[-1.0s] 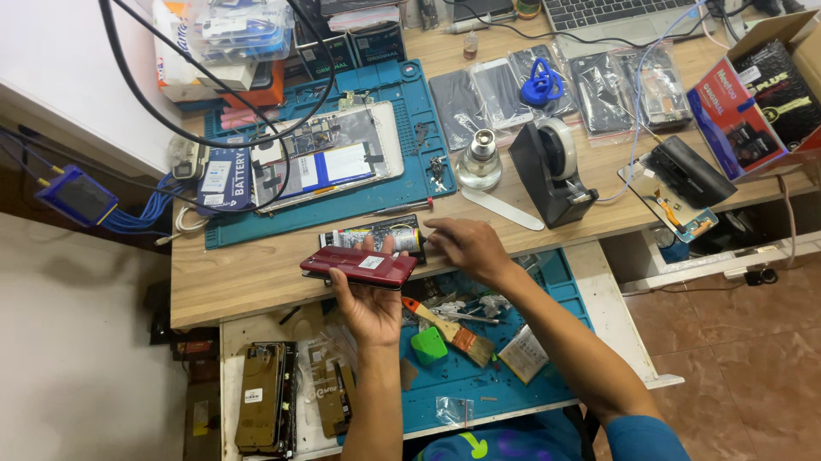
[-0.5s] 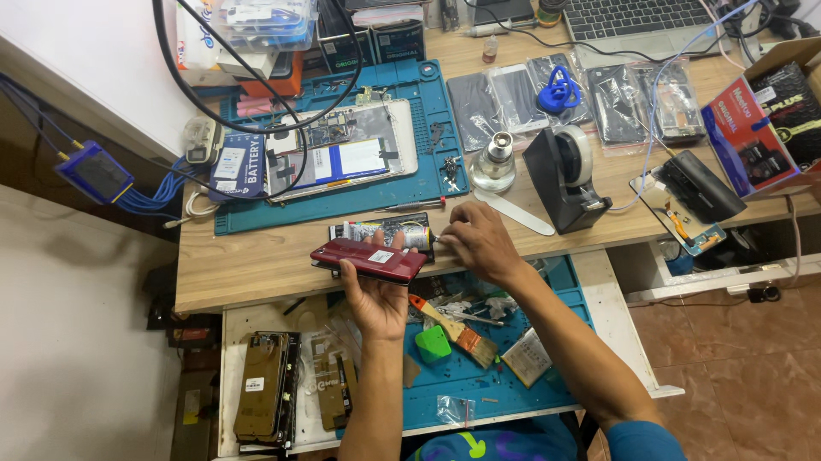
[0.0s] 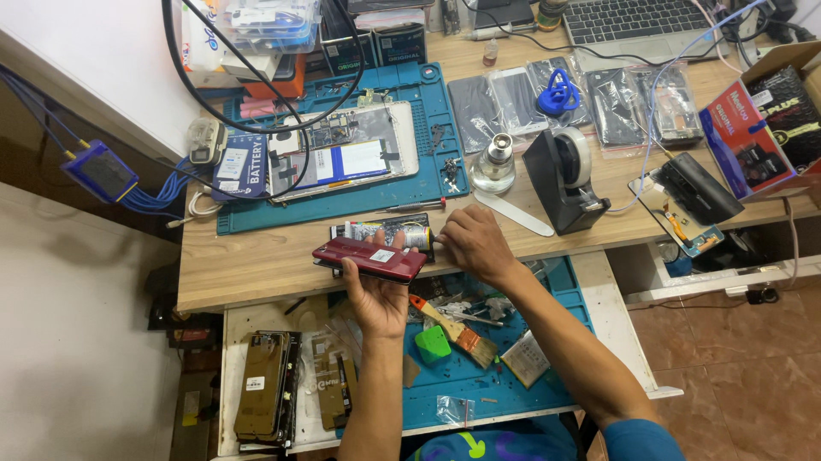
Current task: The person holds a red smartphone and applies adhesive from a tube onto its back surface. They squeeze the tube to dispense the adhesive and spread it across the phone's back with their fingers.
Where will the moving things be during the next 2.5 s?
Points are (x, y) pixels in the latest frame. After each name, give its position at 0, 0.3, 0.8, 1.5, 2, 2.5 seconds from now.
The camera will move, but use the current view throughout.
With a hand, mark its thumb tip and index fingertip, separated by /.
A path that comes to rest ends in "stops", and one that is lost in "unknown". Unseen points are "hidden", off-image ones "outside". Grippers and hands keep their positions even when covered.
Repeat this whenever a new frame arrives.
red smartphone: (369, 260) (368, 261) (325, 295) (399, 293) (449, 295) (461, 294)
silver adhesive tube: (385, 234) (385, 234) (377, 198) (378, 186) stops
left hand: (344, 261)/(370, 239) (341, 260)/(368, 238) (300, 304)/(324, 267) (426, 311)/(398, 263) (477, 324)/(445, 264) (491, 324)/(458, 260)
right hand: (440, 234)/(448, 238) (433, 245)/(430, 222) (419, 213)/(401, 189) (420, 335)/(411, 256) (457, 338)/(446, 268) (465, 334)/(457, 269)

